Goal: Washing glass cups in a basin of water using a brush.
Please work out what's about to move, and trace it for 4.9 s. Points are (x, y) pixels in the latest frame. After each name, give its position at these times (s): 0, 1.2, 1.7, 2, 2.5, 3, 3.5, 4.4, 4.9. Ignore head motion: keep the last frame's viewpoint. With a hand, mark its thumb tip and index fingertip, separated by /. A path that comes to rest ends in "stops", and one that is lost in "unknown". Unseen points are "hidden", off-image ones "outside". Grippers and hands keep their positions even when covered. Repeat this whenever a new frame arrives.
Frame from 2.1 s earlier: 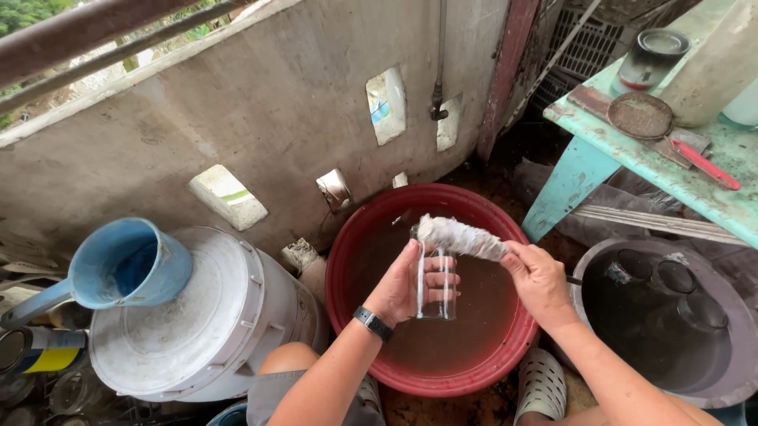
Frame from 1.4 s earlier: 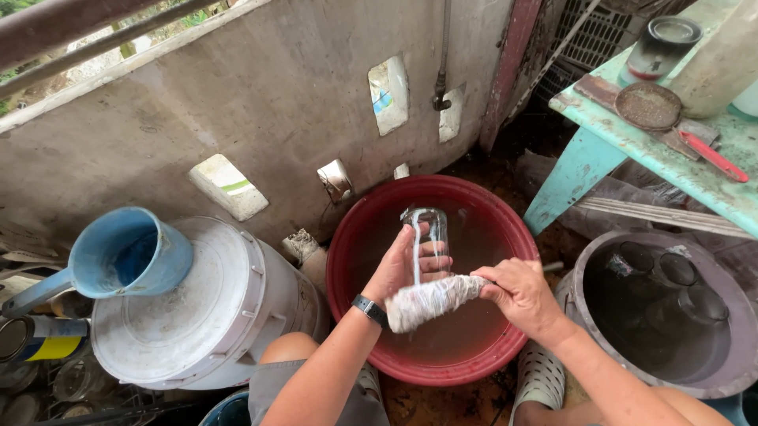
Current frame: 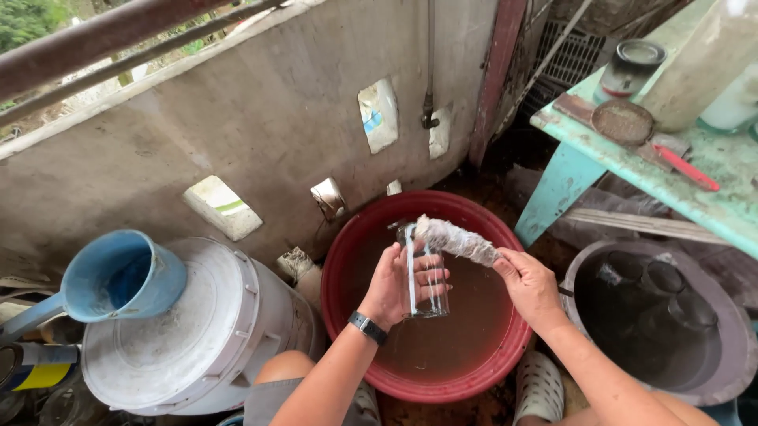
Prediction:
cloth-wrapped bottle brush: (469, 246) (602, 300) (596, 302) stops
clear drinking glass: (424, 272) (402, 260) (410, 272) (402, 295) (391, 326) (375, 298) (397, 234) (425, 226) (585, 212)
left hand: (396, 239)/(427, 237) (381, 235)/(393, 234) (403, 251)/(396, 256) (399, 276)/(395, 279) (382, 311)/(377, 325) (388, 291)/(364, 303) (399, 228)/(361, 225) (434, 252)/(397, 196) (410, 244)/(378, 193)
right hand: (493, 261)/(490, 253) (624, 324)/(628, 316) (622, 312)/(639, 288) (564, 320)/(555, 288) (493, 356)/(485, 337) (490, 354)/(483, 338) (430, 271)/(437, 267) (404, 248)/(430, 199) (557, 228)/(597, 186)

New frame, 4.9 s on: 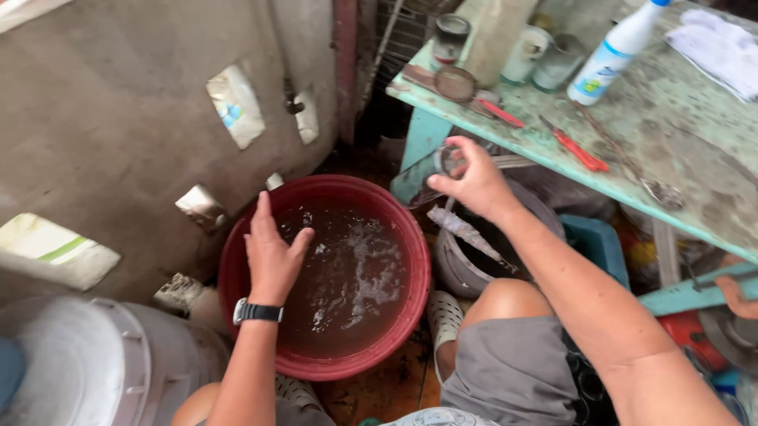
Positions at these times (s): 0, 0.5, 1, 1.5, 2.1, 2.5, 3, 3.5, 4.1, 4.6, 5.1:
clear drinking glass: (445, 164) (525, 227) (525, 232) (502, 258) (499, 262) (508, 255) (518, 236) (532, 220) (546, 220) (584, 223) (577, 235)
left hand: (309, 232)/(260, 190) (313, 237)/(270, 199) (317, 237)/(278, 201) (317, 238)/(281, 201) (323, 241)/(292, 207) (322, 243)/(305, 216) (311, 248)/(295, 220) (305, 246)/(289, 216) (303, 246)/(285, 215) (306, 246)/(291, 216) (306, 248)/(292, 219)
right hand: (429, 183)/(448, 141) (519, 238)/(545, 211) (518, 242)/(549, 216) (514, 236)/(516, 254) (498, 241)/(503, 254) (505, 240)/(520, 240) (516, 241)/(530, 220) (531, 222)/(550, 197) (543, 223)/(565, 197) (574, 227)/(594, 204) (577, 253)/(587, 218)

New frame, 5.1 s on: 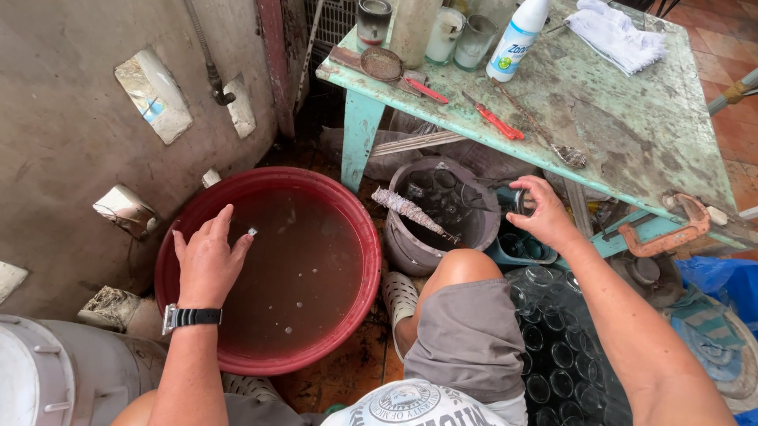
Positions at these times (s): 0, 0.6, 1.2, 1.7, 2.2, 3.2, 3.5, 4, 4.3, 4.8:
clear drinking glass: (506, 200) (500, 203) (601, 237) (609, 377) outside outside outside outside outside hidden
left hand: (248, 237)/(229, 208) (239, 254)/(224, 219) (187, 286)/(172, 260) (181, 288)/(170, 264) (197, 287)/(181, 265) (191, 289)/(179, 263) (193, 289)/(181, 264) (225, 292)/(208, 266) (228, 293)/(215, 266) (230, 287)/(222, 260)
right hand: (507, 217)/(513, 183) (511, 225)/(504, 203) (598, 256)/(607, 226) (600, 395)/(602, 365) outside/(545, 416) outside outside (556, 384)/(554, 371) (520, 268)/(519, 254) (459, 207)/(462, 189)

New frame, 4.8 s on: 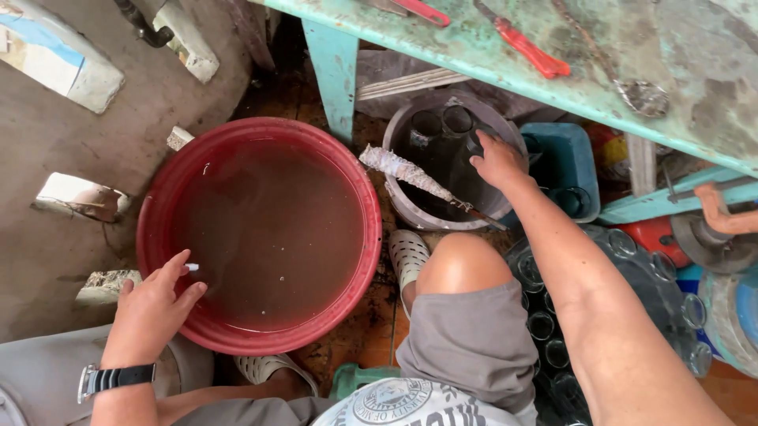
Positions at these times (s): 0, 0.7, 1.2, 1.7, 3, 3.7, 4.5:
clear drinking glass: (477, 147) (487, 161) (468, 164) (459, 133) (218, 250) (211, 249) (230, 238)
left hand: (198, 287)/(186, 254) (197, 285)/(184, 251) (196, 285)/(184, 252) (197, 284)/(183, 251) (186, 261)/(226, 232) (164, 257)/(230, 227) (187, 237)/(241, 232)
right hand: (474, 156)/(480, 129) (494, 154)/(490, 162) (497, 159)/(490, 161) (491, 146)/(487, 151) (401, 54)/(403, 40) (445, 44)/(452, 26) (274, 260)/(248, 267)

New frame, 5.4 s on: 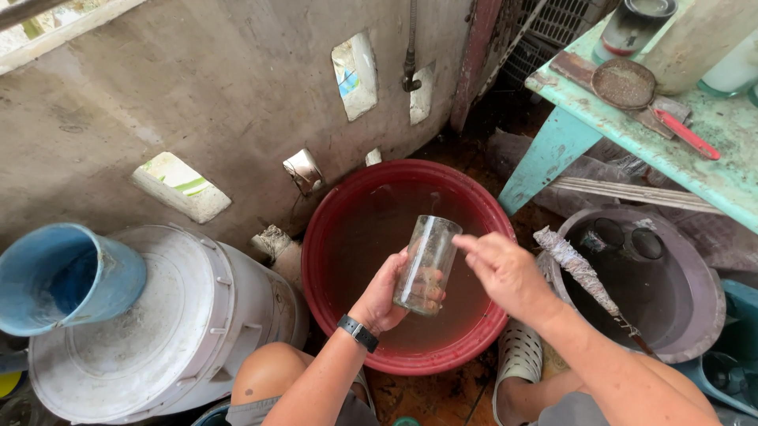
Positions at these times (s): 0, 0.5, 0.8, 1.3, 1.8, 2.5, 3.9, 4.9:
right hand: (465, 260)/(452, 246) (453, 299)/(432, 291) (463, 274)/(446, 260) (467, 264)/(450, 249) (464, 275)/(444, 264) (464, 272)/(448, 259) (470, 266)/(453, 252) (470, 268)/(453, 255)

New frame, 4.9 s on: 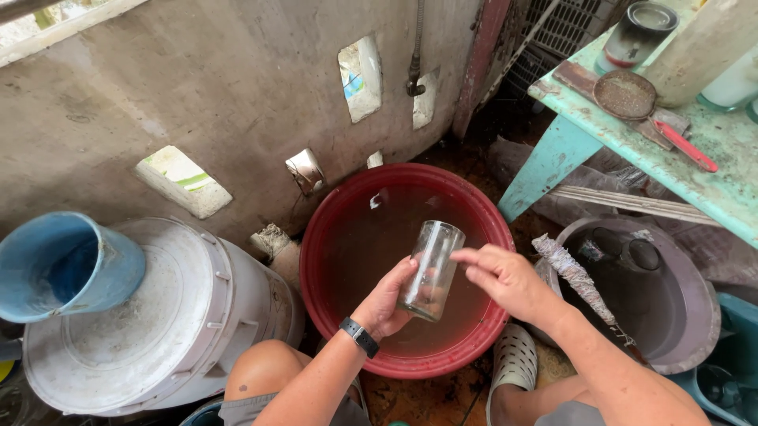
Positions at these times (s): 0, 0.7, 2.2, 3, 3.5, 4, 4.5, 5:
right hand: (470, 272)/(453, 259) (465, 281)/(449, 268) (473, 263)/(457, 250) (463, 288)/(445, 274) (467, 269)/(453, 254) (459, 290)/(435, 280) (469, 260)/(455, 245) (460, 293)/(439, 281)

